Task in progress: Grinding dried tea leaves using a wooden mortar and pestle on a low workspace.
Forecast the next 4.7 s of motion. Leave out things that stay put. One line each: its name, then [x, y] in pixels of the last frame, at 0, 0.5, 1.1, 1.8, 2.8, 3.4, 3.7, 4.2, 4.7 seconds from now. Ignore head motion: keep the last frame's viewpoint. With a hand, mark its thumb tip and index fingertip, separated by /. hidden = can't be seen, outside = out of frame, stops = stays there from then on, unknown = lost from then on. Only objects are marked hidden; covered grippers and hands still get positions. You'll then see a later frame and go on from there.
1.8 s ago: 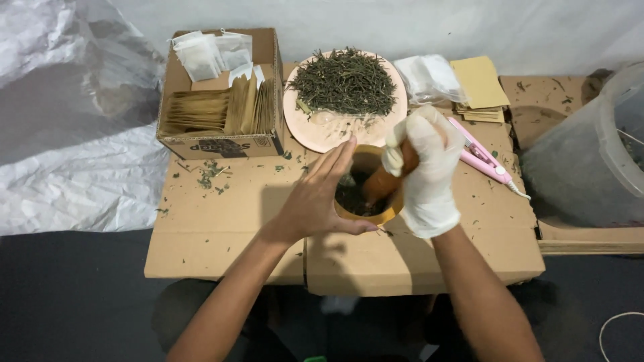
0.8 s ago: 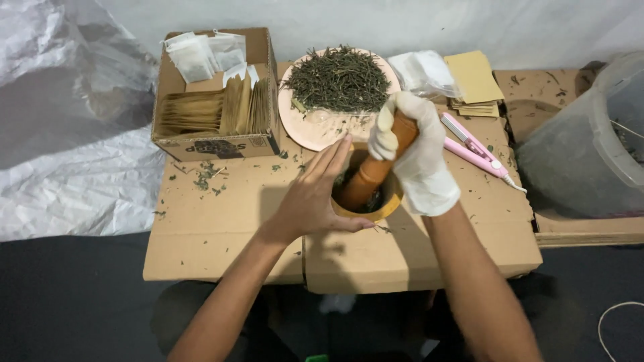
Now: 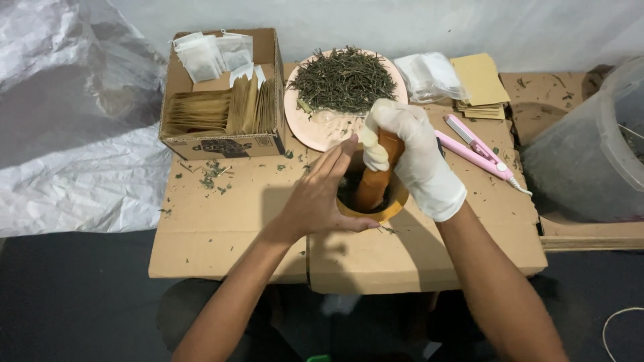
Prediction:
brown wooden pestle: [380, 167] [381, 163] [378, 161] [396, 150] [399, 154] [394, 163] [391, 167] [397, 169] [387, 160]
right hand: [377, 112]/[369, 139] [409, 92]/[385, 121] [356, 120]/[355, 140] [380, 105]/[377, 128] [386, 96]/[377, 116] [381, 127]/[376, 143] [373, 123]/[373, 128] [401, 137]/[392, 148] [425, 100]/[404, 116]

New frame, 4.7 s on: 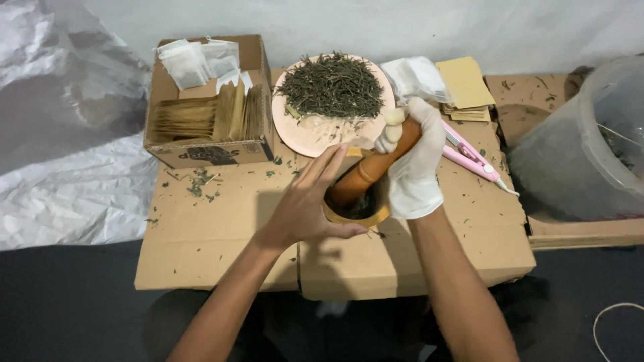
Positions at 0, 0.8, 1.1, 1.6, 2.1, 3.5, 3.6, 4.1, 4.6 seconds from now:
brown wooden pestle: [375, 164] [368, 170] [373, 164] [378, 162] [366, 168] [355, 178] [359, 177] [378, 176] [383, 173]
right hand: [411, 104]/[390, 120] [380, 112]/[364, 139] [372, 117]/[363, 131] [365, 119]/[364, 132] [377, 102]/[362, 134] [310, 164]/[316, 187] [328, 153]/[326, 174] [400, 115]/[376, 149] [400, 115]/[370, 146]

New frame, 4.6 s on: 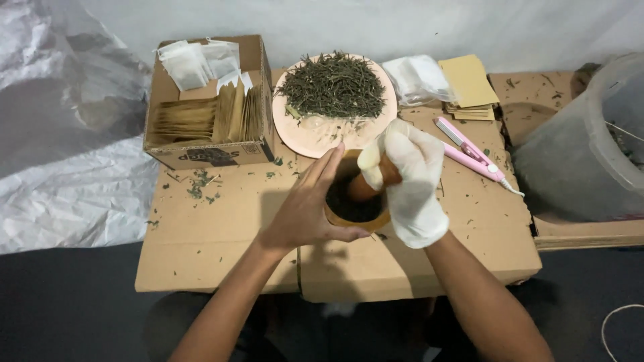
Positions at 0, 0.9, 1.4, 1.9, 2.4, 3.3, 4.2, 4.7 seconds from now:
brown wooden pestle: [383, 175] [370, 177] [381, 190] [395, 180] [370, 186] [393, 196] [369, 161] [380, 164]
right hand: [400, 116]/[370, 147] [404, 127]/[373, 154] [399, 142]/[378, 165] [386, 136]/[373, 159] [370, 151]/[353, 171] [402, 172]/[383, 188] [391, 111]/[361, 129] [394, 105]/[371, 130]

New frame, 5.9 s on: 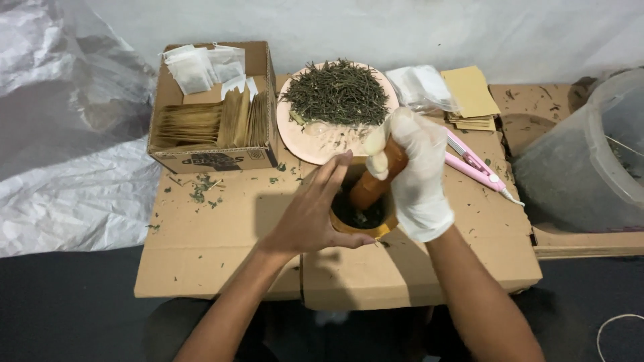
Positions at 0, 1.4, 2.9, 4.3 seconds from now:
brown wooden pestle: [381, 173] [384, 173] [399, 191] [388, 166]
right hand: [390, 117]/[368, 140] [424, 111]/[392, 136] [387, 162]/[376, 182] [385, 116]/[365, 139]

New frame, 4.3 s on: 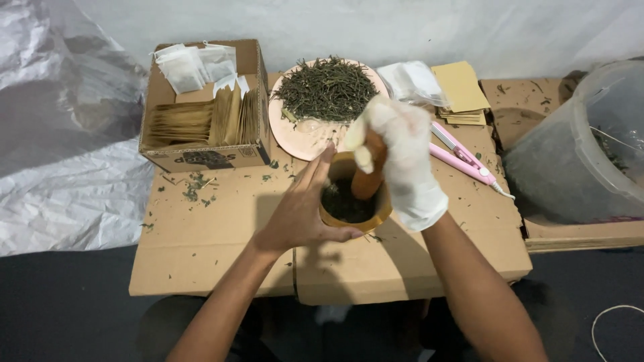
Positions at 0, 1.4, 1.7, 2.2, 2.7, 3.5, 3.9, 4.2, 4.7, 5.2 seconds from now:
brown wooden pestle: [373, 160] [357, 161] [364, 173] [353, 168] [352, 167] [352, 162] [364, 167] [361, 173] [375, 169] [386, 168]
left hand: [362, 242]/[334, 147] [363, 243]/[336, 147] [363, 243]/[336, 145] [364, 247]/[338, 160] [365, 245]/[333, 150] [364, 245]/[334, 145] stops
right hand: [369, 110]/[350, 133] [376, 103]/[346, 132] [367, 115]/[352, 139] [343, 122]/[331, 152] [330, 111]/[322, 129] [354, 88]/[333, 121] [354, 110]/[338, 139] [352, 128]/[345, 168] [391, 129]/[370, 139] [405, 111]/[375, 135]

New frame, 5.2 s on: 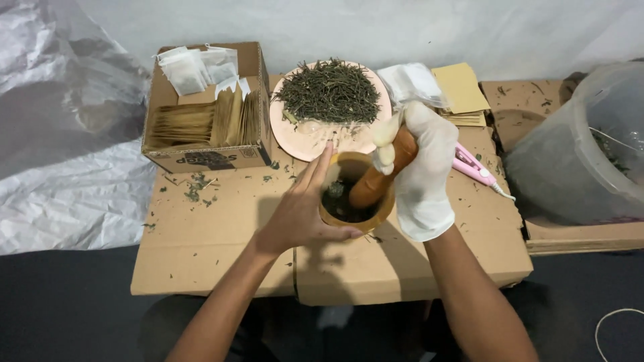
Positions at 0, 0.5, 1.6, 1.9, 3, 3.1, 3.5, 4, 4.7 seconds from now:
brown wooden pestle: [385, 168] [368, 171] [361, 171] [366, 162] [369, 162] [365, 165] [375, 165] [359, 165] [373, 174]
right hand: [404, 111]/[375, 136] [388, 107]/[363, 139] [342, 115]/[345, 149] [371, 115]/[347, 138] [388, 86]/[364, 114] [402, 94]/[369, 118] [384, 116]/[367, 152] [367, 109]/[342, 133] [387, 104]/[362, 137]

